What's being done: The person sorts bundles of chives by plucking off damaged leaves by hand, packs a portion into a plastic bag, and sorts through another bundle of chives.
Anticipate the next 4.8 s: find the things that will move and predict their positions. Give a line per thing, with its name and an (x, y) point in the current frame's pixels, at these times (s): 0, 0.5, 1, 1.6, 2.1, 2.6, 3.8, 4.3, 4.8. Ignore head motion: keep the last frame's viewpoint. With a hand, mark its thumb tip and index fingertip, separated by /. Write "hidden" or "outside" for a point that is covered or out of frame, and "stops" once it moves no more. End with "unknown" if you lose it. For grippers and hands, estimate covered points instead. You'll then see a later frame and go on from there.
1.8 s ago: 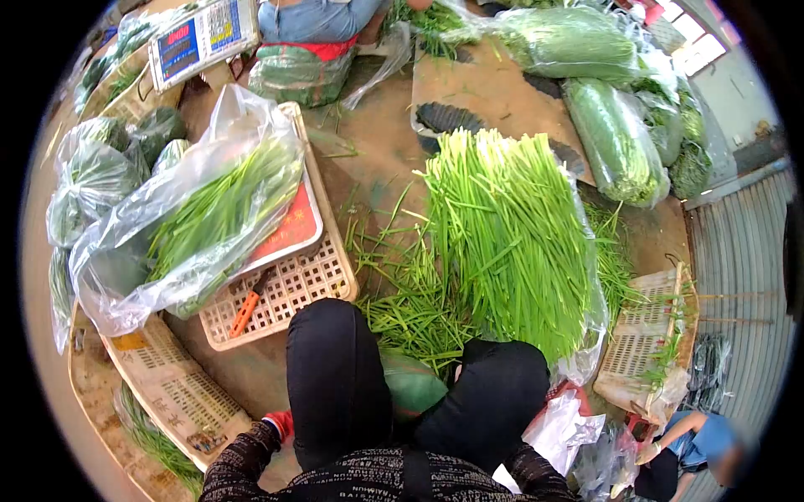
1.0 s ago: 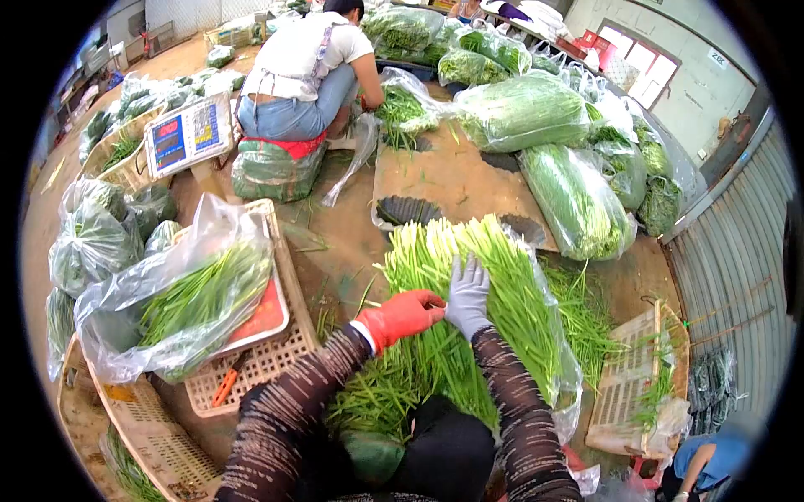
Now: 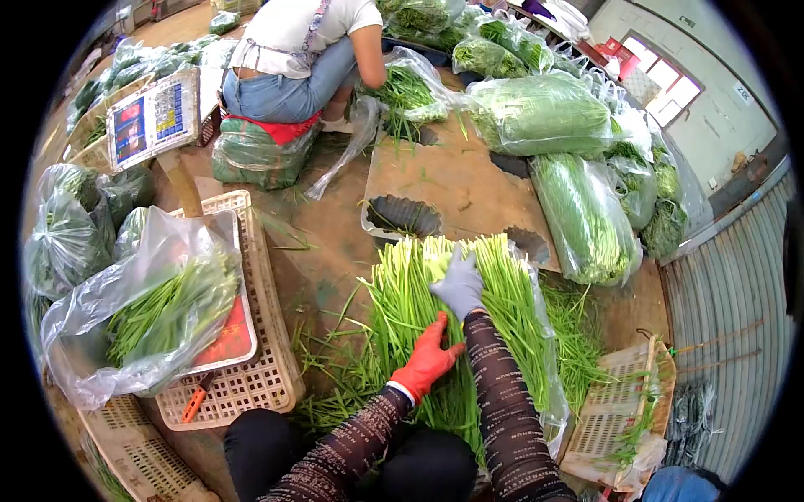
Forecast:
bunch of green chives: (452, 307) (497, 372) (510, 387) (672, 460) (465, 369) (467, 376) (497, 364) (477, 367) (493, 367)
left hand: (459, 343)/(441, 315) (474, 343)/(476, 311) (488, 361)/(506, 337) (464, 393)/(469, 363) (413, 416)/(441, 415) (446, 448)/(451, 441) (446, 430)/(444, 396) (440, 416)/(426, 391) (448, 443)/(442, 402)
right hand: (433, 286)/(462, 249) (488, 332)/(511, 290) (516, 325)/(534, 300) (653, 483)/(693, 474) (429, 459)/(424, 426) (470, 421)/(467, 416) (459, 459)/(470, 434) (456, 416)/(444, 406) (466, 419)/(467, 399)

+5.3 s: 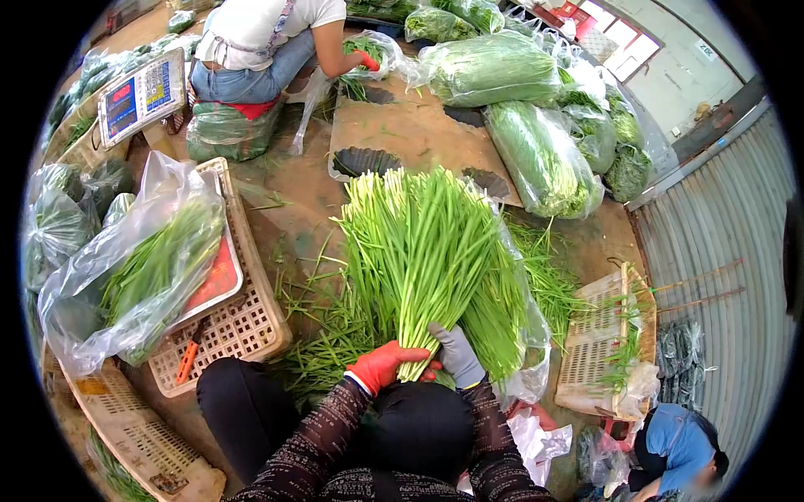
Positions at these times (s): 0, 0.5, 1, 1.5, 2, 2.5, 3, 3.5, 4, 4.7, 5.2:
bunch of green chives: (435, 274) (432, 276) (426, 274) (427, 275) (431, 274) (431, 276) (426, 276) (429, 277) (429, 276) (407, 275) (408, 277)
left hand: (428, 357)/(436, 351) (429, 361)/(432, 352) (430, 362)/(430, 352) (427, 361)/(428, 353) (431, 354)/(433, 353) (420, 333)/(439, 341) (419, 332)/(442, 342) (432, 353)/(436, 350) (431, 352)/(435, 345) (408, 338)/(432, 339) (409, 338)/(433, 339)
right hand: (434, 324)/(424, 318) (466, 299)/(468, 308) (463, 315)/(464, 310) (436, 334)/(439, 331) (433, 371)/(436, 377) (464, 361)/(467, 355) (454, 323)/(459, 330) (458, 400)/(458, 398) (445, 319)/(443, 321) (465, 323)/(455, 323) (463, 312)/(487, 306)

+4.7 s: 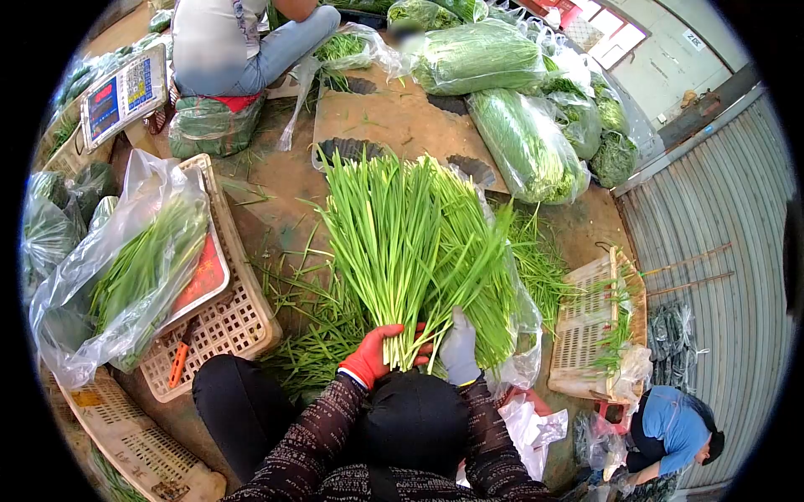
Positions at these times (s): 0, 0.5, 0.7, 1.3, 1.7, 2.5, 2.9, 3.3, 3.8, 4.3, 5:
bunch of green chives: (396, 264) (396, 266) (396, 265) (397, 266) (401, 266) (406, 266) (413, 262) (415, 263) (412, 260) (424, 259) (421, 268)
left hand: (399, 327)/(424, 328) (400, 328)/(424, 328) (401, 328)/(424, 329) (404, 327)/(424, 332) (403, 337)/(417, 332) (422, 342)/(425, 338) (425, 347)/(428, 339) (424, 342)/(427, 340) (421, 338)/(422, 337) (428, 344)/(417, 323) (411, 334)/(424, 337)
right hand: (456, 311)/(445, 310) (454, 299)/(477, 292) (417, 300)/(449, 289) (429, 310)/(426, 304) (417, 330)/(410, 328) (446, 434)/(443, 426) (434, 293)/(444, 290) (450, 291)/(454, 283) (434, 373)/(430, 369) (420, 319)/(422, 312) (437, 324)/(427, 322)

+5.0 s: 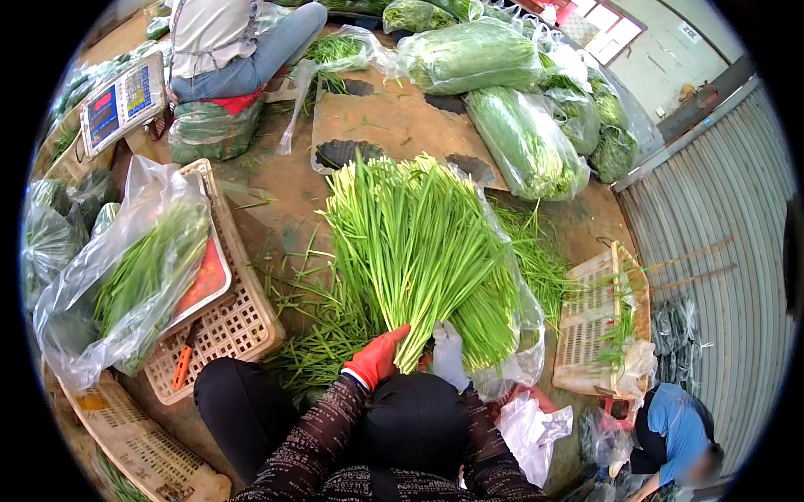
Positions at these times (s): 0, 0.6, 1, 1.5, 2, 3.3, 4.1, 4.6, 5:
left hand: (412, 332)/(425, 335) (428, 350)/(429, 346) (428, 349)/(429, 345) (419, 338)/(426, 339) (429, 340)/(433, 343) (416, 324)/(437, 338) (429, 346)/(429, 349) stops
right hand: (438, 321)/(428, 320) (447, 291)/(466, 294) (459, 301)/(471, 294) (431, 344)/(422, 343) (480, 365)/(470, 367) (446, 317)/(439, 322) (458, 359)/(456, 365) (465, 302)/(456, 305) (443, 413)/(442, 408)

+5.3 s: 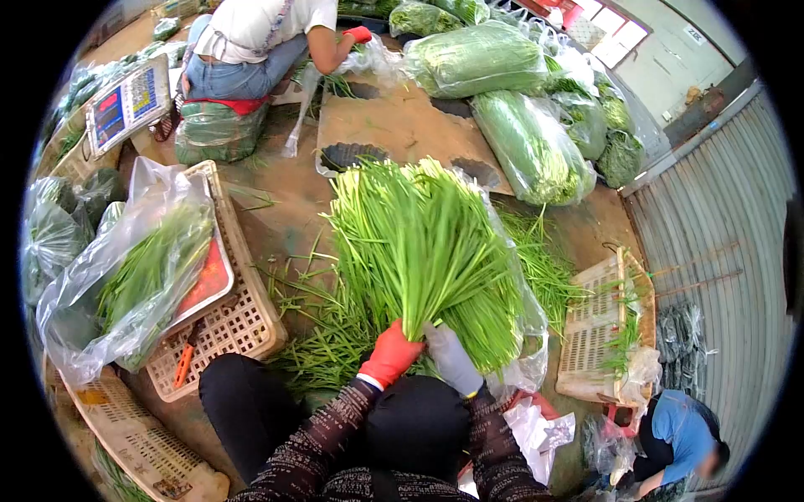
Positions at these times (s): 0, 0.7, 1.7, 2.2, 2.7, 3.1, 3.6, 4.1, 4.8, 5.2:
bunch of green chives: (430, 264) (465, 249) (115, 278) (104, 243) (170, 263) (197, 246) (166, 238) (170, 258) stops
clear plastic bag of chives: (129, 270) (129, 270) (121, 279) (109, 229) (190, 255) (201, 251) (172, 241) (157, 231) stops
left hand: (417, 339)/(408, 317) (339, 314)/(336, 268) (50, 326)/(45, 286) unknown
right hand: (424, 326)/(415, 324) (435, 261)/(432, 248) (140, 234)/(136, 218) (145, 111)/(153, 106) (199, 211)/(198, 182) (240, 181)/(247, 161) (181, 76)/(172, 91) (402, 237)/(428, 217) (396, 280)/(412, 249) (357, 260)/(372, 213)

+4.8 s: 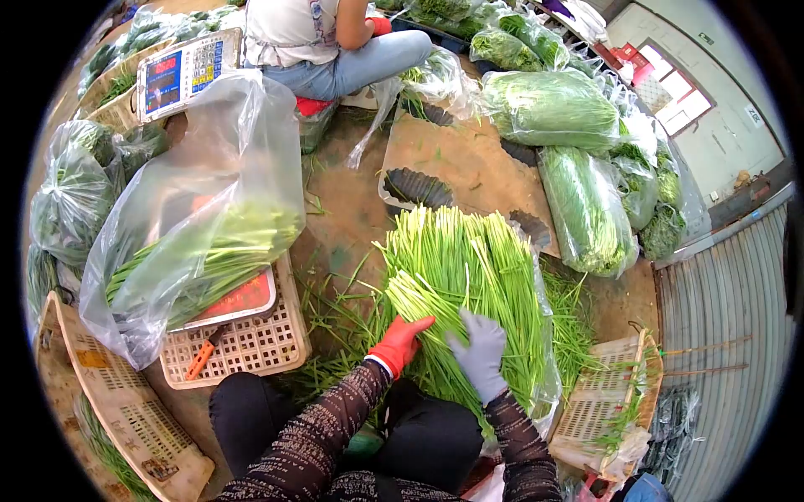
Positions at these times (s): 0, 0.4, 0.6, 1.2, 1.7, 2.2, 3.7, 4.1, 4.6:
bunch of green chives: (440, 329) (443, 338) (504, 342) (446, 299) (438, 304) (438, 305) (460, 316) stops
left hand: (431, 320)/(429, 304) (451, 329)/(454, 306) (464, 343)/(467, 315) (431, 355)/(471, 365) (437, 373)/(452, 377) (442, 387)/(448, 381) stops
right hand: (444, 338)/(466, 312) (410, 311)/(434, 265) (522, 283)/(536, 255) (431, 375)/(449, 351) (481, 368)/(477, 358) (466, 361)/(464, 363) (544, 366)/(540, 365) (492, 362)/(485, 371) (484, 343)/(482, 353)

